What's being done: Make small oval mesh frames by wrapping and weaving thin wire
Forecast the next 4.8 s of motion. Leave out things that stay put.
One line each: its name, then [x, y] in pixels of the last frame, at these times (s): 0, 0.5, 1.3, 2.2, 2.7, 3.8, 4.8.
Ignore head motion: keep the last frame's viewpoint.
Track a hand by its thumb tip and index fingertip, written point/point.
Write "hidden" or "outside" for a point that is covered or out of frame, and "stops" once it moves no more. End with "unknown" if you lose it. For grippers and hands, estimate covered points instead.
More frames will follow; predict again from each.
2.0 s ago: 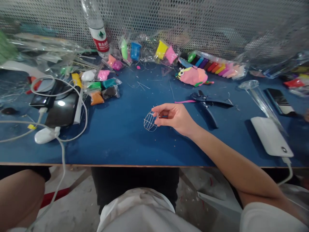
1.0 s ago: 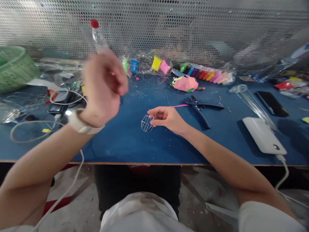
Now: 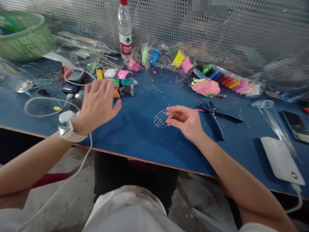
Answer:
left hand: [119, 98]/[116, 89] [98, 96]/[86, 77] [97, 101]/[86, 81] [95, 100]/[83, 79] [97, 100]/[85, 80] [94, 104]/[86, 81] [116, 118]/[123, 117]

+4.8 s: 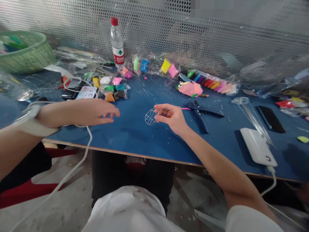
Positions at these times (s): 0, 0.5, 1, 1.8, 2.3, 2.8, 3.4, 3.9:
small oval wire mesh frame: [152, 117] [153, 116] [152, 107] [156, 107] [154, 108] [151, 112] [152, 114] [152, 111]
left hand: [112, 118]/[118, 118] [160, 85]/[166, 85] [156, 114]/[155, 99] [150, 112]/[152, 113] [149, 108]/[152, 110] [147, 108]/[150, 111] [148, 110]/[151, 112] [148, 108]/[148, 111]
right hand: [152, 118]/[153, 108] [159, 113]/[157, 106] [158, 104]/[159, 96] [160, 104]/[162, 99] [158, 104]/[160, 101] [155, 107]/[156, 107] [156, 112]/[157, 111] [155, 110]/[155, 108]

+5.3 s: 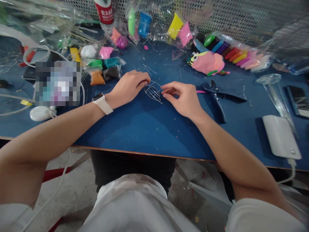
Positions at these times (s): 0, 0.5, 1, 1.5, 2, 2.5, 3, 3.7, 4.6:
small oval wire mesh frame: [154, 92] [156, 96] [156, 98] [155, 99] [156, 101] [154, 103] [157, 102] [157, 107] [155, 105]
left hand: [145, 82]/[149, 86] [148, 93]/[150, 91] [148, 94]/[154, 92] [151, 97]/[156, 92] [153, 98]/[157, 93] [150, 103]/[156, 102] [158, 98]/[154, 99] [163, 101]/[156, 97] [155, 96]/[153, 102]
right hand: [161, 95]/[158, 90] [162, 93]/[160, 91] [162, 94]/[161, 92] [159, 96]/[160, 95] [158, 97]/[159, 98] [159, 95]/[159, 97] [162, 92]/[160, 94] [162, 93]/[158, 96] [157, 96]/[158, 96]

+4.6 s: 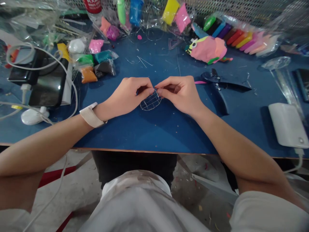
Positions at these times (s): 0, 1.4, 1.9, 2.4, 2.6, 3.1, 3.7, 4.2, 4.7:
small oval wire mesh frame: [151, 100] [152, 101] [152, 101] [155, 97] [156, 94] [157, 92] [156, 87] [155, 88] [151, 90]
left hand: [151, 91]/[149, 97] [154, 95]/[154, 97] [150, 106]/[156, 97] [154, 102]/[152, 81] [156, 94]/[150, 77] [149, 94]/[147, 93] [145, 84]/[144, 89] [141, 83]/[144, 86] [143, 83]/[146, 87]
right hand: [153, 90]/[154, 91] [152, 93]/[156, 91] [153, 94]/[156, 90] [154, 91]/[157, 87] [156, 88]/[158, 84] [158, 85]/[160, 81] [158, 83]/[161, 83] [158, 82]/[161, 83] [153, 89]/[157, 87]

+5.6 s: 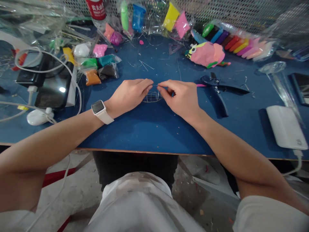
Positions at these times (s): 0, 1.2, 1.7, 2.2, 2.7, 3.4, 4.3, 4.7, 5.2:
left hand: [147, 87]/[152, 88] [144, 82]/[150, 83] [141, 84]/[147, 89] [142, 86]/[144, 94] [141, 87]/[147, 93] [144, 90]/[147, 96] [143, 91]/[148, 95] [143, 91]/[148, 95] [144, 89]/[148, 92]
right hand: [155, 87]/[154, 89] [155, 100]/[155, 100] [154, 95]/[155, 94] [154, 96]/[155, 94] [159, 91]/[156, 94] [157, 93]/[158, 95] [154, 92]/[157, 94] stops

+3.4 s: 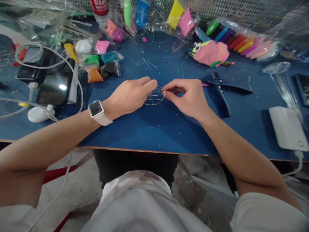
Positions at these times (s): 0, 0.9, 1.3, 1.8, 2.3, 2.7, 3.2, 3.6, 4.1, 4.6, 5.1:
right hand: [160, 92]/[160, 94] [157, 91]/[160, 92] [157, 90]/[160, 90] [157, 90]/[162, 91] [158, 87]/[165, 89] [156, 89]/[164, 90] [157, 90]/[164, 89] [161, 89]/[163, 87] [161, 87]/[163, 84] [158, 94]/[165, 81] [157, 99]/[161, 84]

